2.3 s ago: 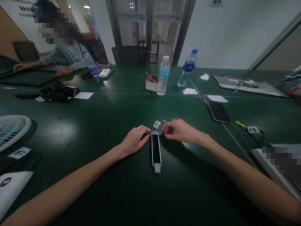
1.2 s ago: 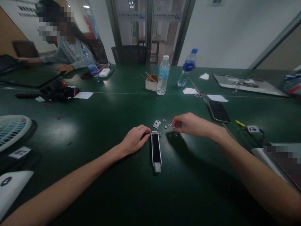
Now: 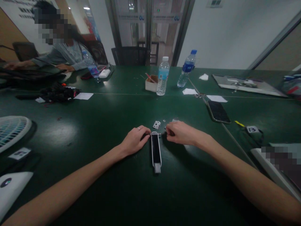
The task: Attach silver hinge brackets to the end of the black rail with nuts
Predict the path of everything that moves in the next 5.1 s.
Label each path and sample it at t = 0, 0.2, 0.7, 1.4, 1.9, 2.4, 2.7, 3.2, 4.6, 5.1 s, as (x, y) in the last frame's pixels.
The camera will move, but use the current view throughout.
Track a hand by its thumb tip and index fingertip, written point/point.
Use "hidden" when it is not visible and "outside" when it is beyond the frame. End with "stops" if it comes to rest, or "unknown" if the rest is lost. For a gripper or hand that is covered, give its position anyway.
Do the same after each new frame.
right hand: (168, 138)/(170, 138) (164, 136)/(165, 137) (163, 137)/(163, 135) (161, 138)/(164, 135) (160, 138)/(161, 135) (162, 137)/(162, 135) (162, 136)/(162, 136) (179, 132)/(176, 131) (173, 137)/(174, 137) (173, 138)/(175, 138)

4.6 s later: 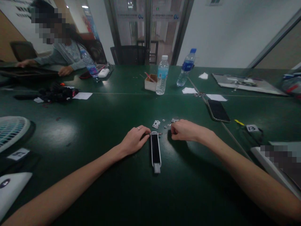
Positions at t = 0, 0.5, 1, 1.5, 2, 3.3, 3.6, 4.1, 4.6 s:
right hand: (172, 137)/(173, 136) (172, 138)/(174, 137) (171, 136)/(173, 136) (171, 138)/(169, 137) (169, 141)/(170, 140) (164, 136)/(164, 135) (163, 135)/(164, 135) stops

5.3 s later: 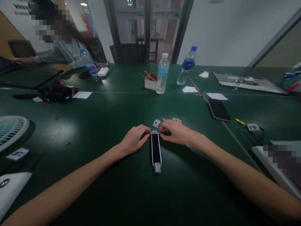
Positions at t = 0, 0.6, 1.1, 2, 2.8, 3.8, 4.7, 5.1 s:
left hand: (149, 135)/(151, 134) (148, 135)/(151, 134) (149, 135)/(151, 134) (150, 136)/(152, 134) (150, 136)/(152, 134) (150, 137)/(152, 134) (152, 141)/(154, 137) (149, 138)/(152, 134)
right hand: (161, 135)/(162, 134) (163, 136)/(162, 134) (181, 123)/(180, 124) (178, 132)/(178, 132) (179, 133)/(177, 133) (157, 135)/(157, 133) (153, 137)/(155, 133) (173, 122)/(170, 122)

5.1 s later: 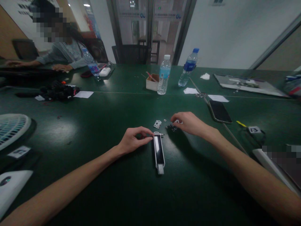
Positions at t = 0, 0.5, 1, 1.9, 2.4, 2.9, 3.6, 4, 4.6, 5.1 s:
small silver nut: (166, 127) (166, 127) (166, 127) (166, 127) (166, 127) (166, 127) (166, 127) (160, 128) (151, 132) hidden
left hand: (150, 139)/(153, 134) (150, 136)/(151, 132) (151, 135)/(151, 133) (150, 138)/(151, 135) (149, 137)/(150, 133) (147, 135)/(148, 131) (147, 134)/(148, 130) (149, 133)/(150, 130) (149, 134)/(151, 130) (150, 135)/(152, 132)
right hand: (174, 123)/(171, 123) (171, 125)/(170, 127) (154, 135)/(152, 136) (150, 135)/(150, 139) (166, 122)/(164, 123) (174, 126)/(171, 126) (174, 127)/(172, 127) (161, 129)/(160, 130) (152, 133)/(151, 133) (152, 133)/(153, 132)

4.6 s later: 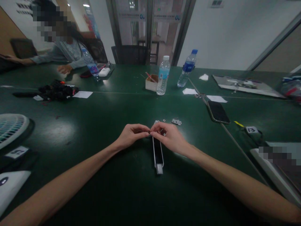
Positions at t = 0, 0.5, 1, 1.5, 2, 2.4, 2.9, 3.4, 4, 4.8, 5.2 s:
small silver nut: (164, 120) (164, 120) (164, 120) (164, 120) (164, 120) (164, 120) (164, 120) (164, 120) (164, 120) (164, 120) (151, 133)
right hand: (151, 133)/(150, 133) (151, 133)/(152, 132) (153, 131)/(156, 131) (165, 135)/(164, 135) (165, 136)/(163, 137) (164, 136)/(162, 137) (164, 136)/(162, 137) (161, 138)/(160, 139) (165, 122)/(163, 117) (166, 119)/(163, 121) (152, 131)/(150, 130)

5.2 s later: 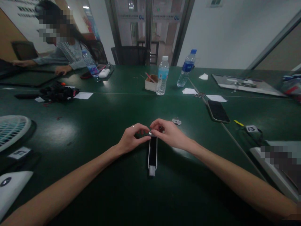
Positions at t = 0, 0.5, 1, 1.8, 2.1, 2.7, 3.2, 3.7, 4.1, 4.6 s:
black rail with silver edges: (153, 154) (153, 154) (153, 154) (161, 151) (161, 151) (160, 152) (158, 154) stops
silver hinge bracket with holes: (156, 124) (156, 124) (156, 124) (156, 124) (156, 124) (156, 124) (156, 124) (156, 125) (157, 125) (147, 129)
left hand: (149, 137)/(149, 132) (148, 137)/(148, 134) (146, 138)/(147, 135) (148, 138)/(149, 136) (148, 138)/(149, 136) (148, 138)/(149, 136) (149, 139)/(150, 137) (149, 139)/(151, 135) (147, 133)/(149, 129) (146, 128)/(146, 125)
right hand: (151, 131)/(150, 130) (152, 133)/(151, 131) (163, 137)/(163, 138) (164, 133)/(164, 135) (164, 134)/(164, 136) (164, 133)/(165, 137) (163, 135)/(163, 138) (161, 127)/(156, 123) (161, 128)/(158, 128) (154, 137)/(147, 133)

